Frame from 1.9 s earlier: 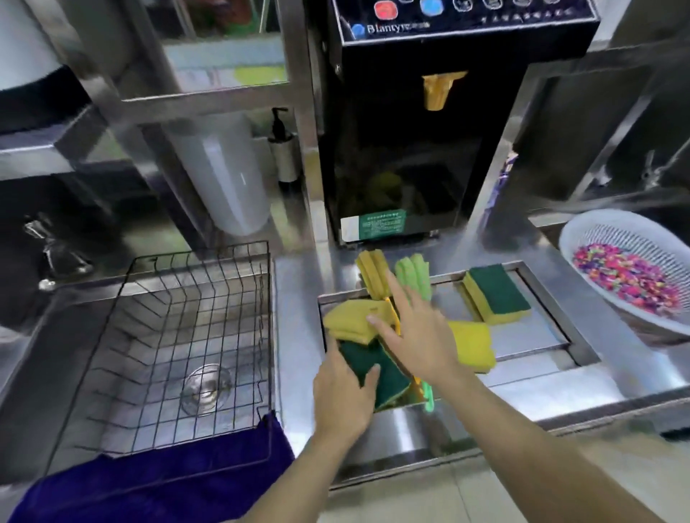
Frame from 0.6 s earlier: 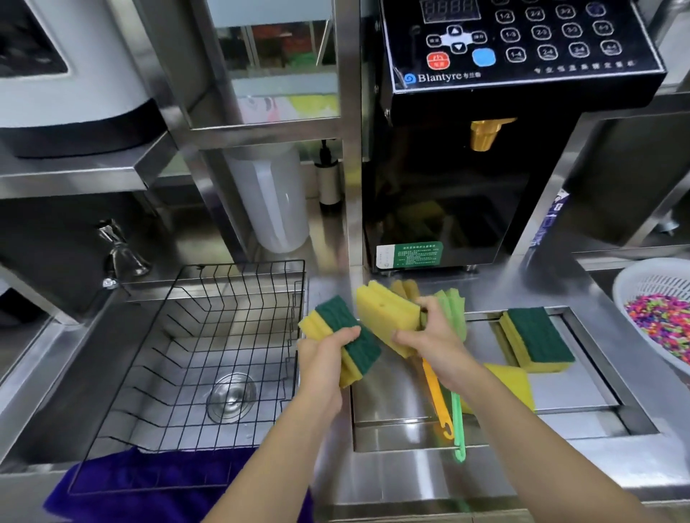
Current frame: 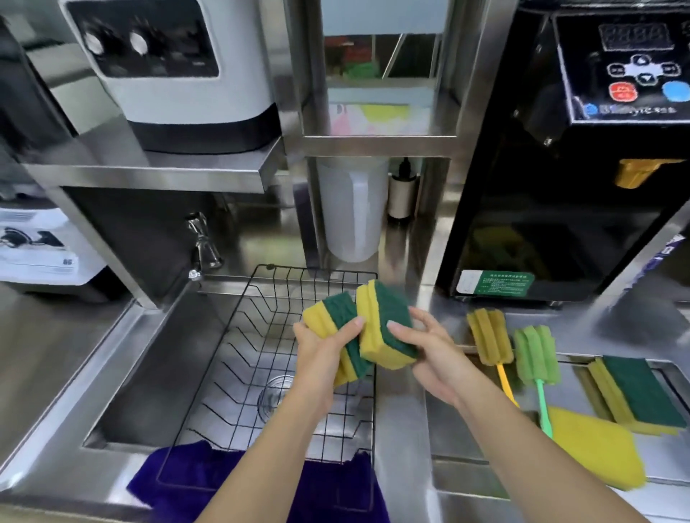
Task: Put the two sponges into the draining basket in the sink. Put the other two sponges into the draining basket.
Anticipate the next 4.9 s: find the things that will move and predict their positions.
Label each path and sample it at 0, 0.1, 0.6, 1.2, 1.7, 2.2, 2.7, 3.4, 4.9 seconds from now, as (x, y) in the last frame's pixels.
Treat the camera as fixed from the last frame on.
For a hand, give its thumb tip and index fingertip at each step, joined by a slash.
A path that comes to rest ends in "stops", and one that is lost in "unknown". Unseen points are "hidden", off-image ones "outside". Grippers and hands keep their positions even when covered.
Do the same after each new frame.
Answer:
green and yellow sponge: (336, 336) (325, 331) (271, 314) (281, 314) stops
green and yellow sponge: (385, 324) (371, 317) (328, 303) (313, 313) (313, 320) stops
dark green and yellow sponge: (595, 446) (595, 446) (595, 446) (595, 446) (595, 446) (595, 446) (595, 446) (595, 446) (526, 354)
green and yellow sponge: (636, 395) (636, 395) (636, 395) (636, 395) (636, 395) (636, 395) (636, 395) (636, 395) (589, 348)
left hand: (365, 319)/(332, 315) (352, 318)/(329, 307) (275, 301)/(261, 300) (280, 307)/(274, 299) (297, 346)/(293, 315) (269, 335)/(286, 310) (324, 300)/(325, 288) (574, 454)/(563, 413) (518, 350)/(522, 344)
right hand: (388, 328)/(391, 307) (370, 320)/(372, 301) (329, 305)/(349, 296) (320, 310)/(336, 307) (323, 313)/(339, 316) (324, 311)/(332, 317) (351, 284)/(361, 284) (615, 419)/(663, 395) (576, 380)/(613, 366)

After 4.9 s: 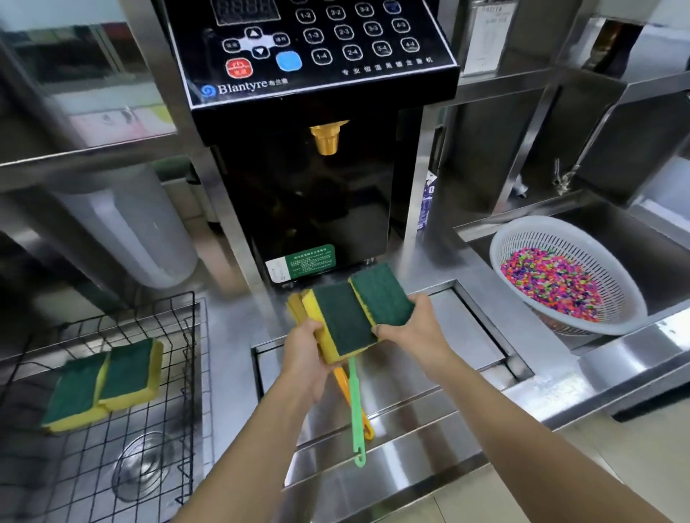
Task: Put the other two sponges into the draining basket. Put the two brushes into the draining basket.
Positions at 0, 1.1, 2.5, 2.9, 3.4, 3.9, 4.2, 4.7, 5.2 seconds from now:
dark green and yellow sponge: (340, 320) (84, 444) (79, 439) (68, 442) (66, 444) (57, 461) stops
green and yellow sponge: (382, 297) (138, 390) (116, 438) (101, 439) (92, 446) stops
yellow sponge brush with orange handle: (340, 377) (340, 377) (340, 377) (340, 377) (340, 377) (340, 377) (340, 377) (329, 341) (286, 329)
green sponge brush: (354, 383) (354, 383) (354, 383) (354, 383) (354, 383) (354, 383) (354, 383) (348, 343) (322, 330)
left hand: (320, 323)/(331, 314) (54, 441)/(58, 439) (87, 451)/(67, 423) (74, 453)/(82, 417) (79, 456)/(98, 416) (141, 384)/(137, 352) (266, 359)/(256, 337) (352, 375)/(347, 368) (309, 349)/(307, 355)
right hand: (371, 330)/(398, 306) (119, 415)/(164, 383) (135, 434)/(145, 432) (129, 435)/(122, 431) (129, 432)/(120, 436) (154, 374)/(170, 360) (298, 331)/(317, 306) (344, 368)/(347, 368) (328, 349)/(333, 358)

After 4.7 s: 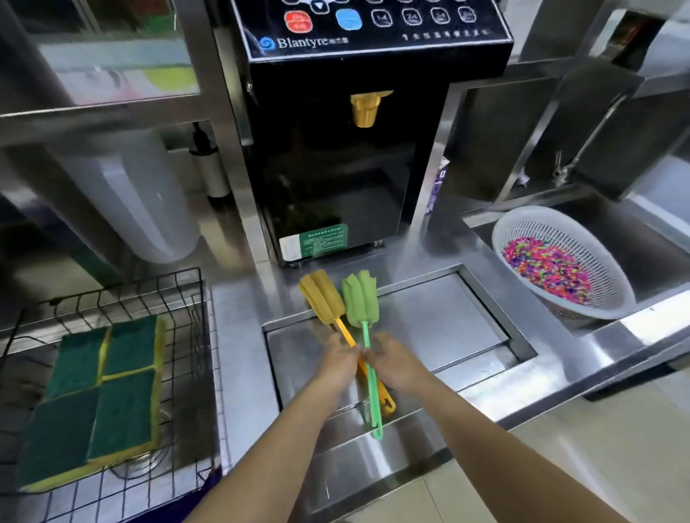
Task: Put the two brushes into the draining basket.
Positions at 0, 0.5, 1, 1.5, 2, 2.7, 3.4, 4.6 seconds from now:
yellow sponge brush with orange handle: (339, 321) (307, 307) (111, 296) (56, 322) (129, 333) (155, 324) (168, 335) (170, 382)
green sponge brush: (364, 322) (344, 307) (232, 274) (180, 281) (179, 285) (175, 268) (172, 268) (178, 350)
left hand: (362, 354)/(354, 348) (326, 327)/(327, 332) (146, 313)/(145, 322) (86, 329)/(93, 339) (145, 346)/(142, 359) (161, 331)/(165, 334) (177, 344)/(166, 344) (173, 342)/(168, 326)
right hand: (358, 347)/(360, 347) (345, 327)/(351, 336) (231, 295)/(243, 311) (165, 299)/(171, 315) (162, 302)/(169, 316) (167, 285)/(177, 299) (162, 280)/(179, 297) (178, 372)/(173, 369)

